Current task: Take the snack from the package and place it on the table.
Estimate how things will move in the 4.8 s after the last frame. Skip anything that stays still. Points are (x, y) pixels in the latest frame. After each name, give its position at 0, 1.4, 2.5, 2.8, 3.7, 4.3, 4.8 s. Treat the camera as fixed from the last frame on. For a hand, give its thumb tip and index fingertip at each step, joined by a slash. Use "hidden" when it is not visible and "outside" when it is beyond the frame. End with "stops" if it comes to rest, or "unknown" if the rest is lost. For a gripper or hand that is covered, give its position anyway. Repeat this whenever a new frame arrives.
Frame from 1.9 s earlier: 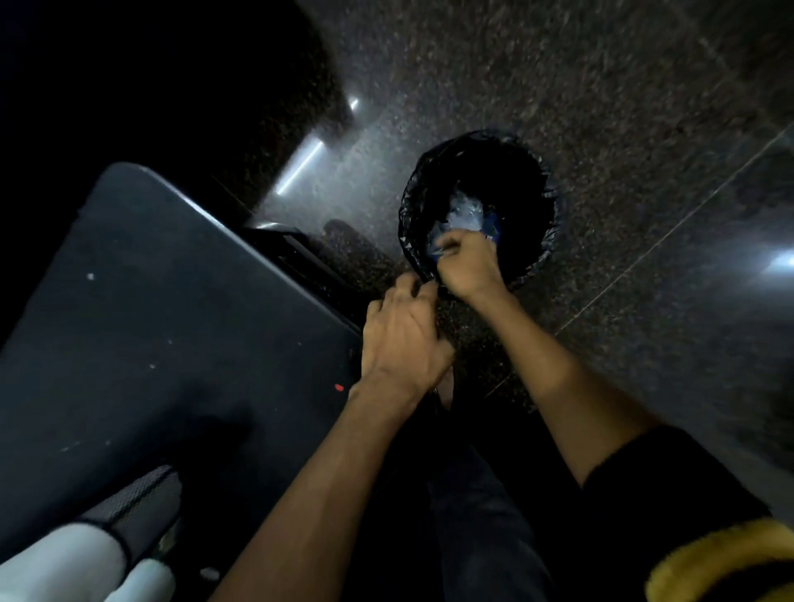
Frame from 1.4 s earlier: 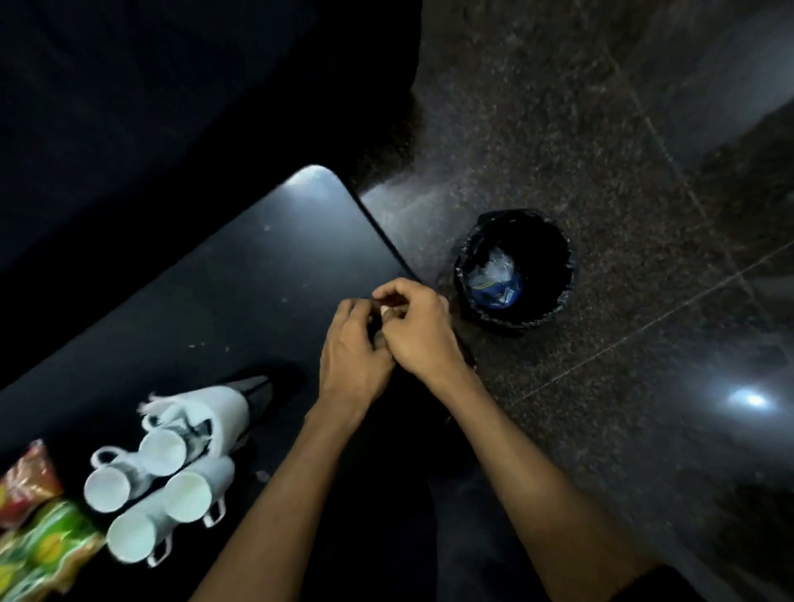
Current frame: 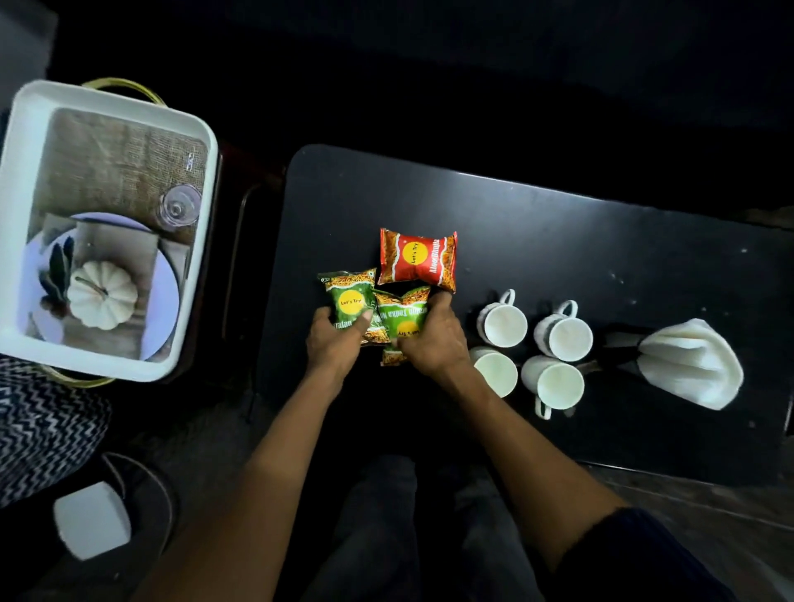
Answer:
dark green snack packet: (351, 304) (544, 212) (521, 234) (516, 239) (542, 218) (509, 238) (503, 238)
light green snack packet: (402, 320) (631, 234) (584, 234) (567, 245) (615, 236) (570, 248) (567, 245)
left hand: (370, 310)/(332, 307) (532, 254)/(506, 216) (507, 262)/(487, 203) (482, 271)/(512, 205) (529, 240)/(527, 199) (505, 234)/(484, 194) (497, 227)/(493, 189)
right hand: (392, 342)/(427, 304) (591, 277)/(615, 238) (554, 266)/(591, 211) (537, 275)/(558, 214) (564, 251)/(597, 228) (535, 270)/(570, 242) (541, 269)/(578, 226)

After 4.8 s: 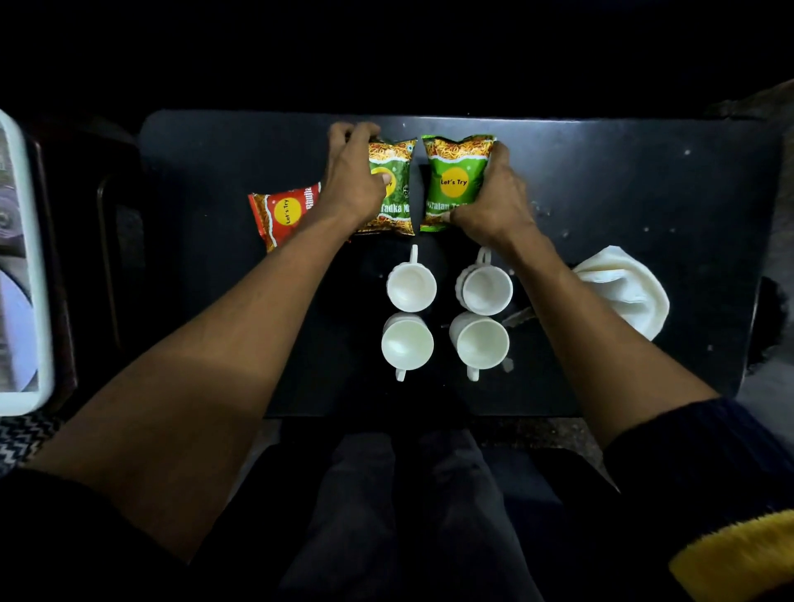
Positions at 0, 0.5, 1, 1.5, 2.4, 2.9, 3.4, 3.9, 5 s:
red snack packet: (285, 212) (285, 212) (285, 212) (297, 213) (530, 178) (541, 175) (531, 168) (549, 179) (548, 174)
left hand: (385, 174)/(374, 128) (388, 171)/(374, 125) (357, 179)/(336, 108) (313, 245)/(272, 197) (485, 211)/(465, 167) (477, 174)/(470, 130) (505, 111)/(491, 130) (425, 203)/(422, 142) (437, 225)/(433, 128)
right hand: (447, 215)/(484, 156) (450, 220)/(480, 177) (450, 222)/(491, 179) (441, 218)/(453, 182) (531, 159)/(515, 159) (538, 182)/(555, 145) (498, 203)/(528, 159) (516, 188)/(548, 173) (509, 193)/(583, 139)

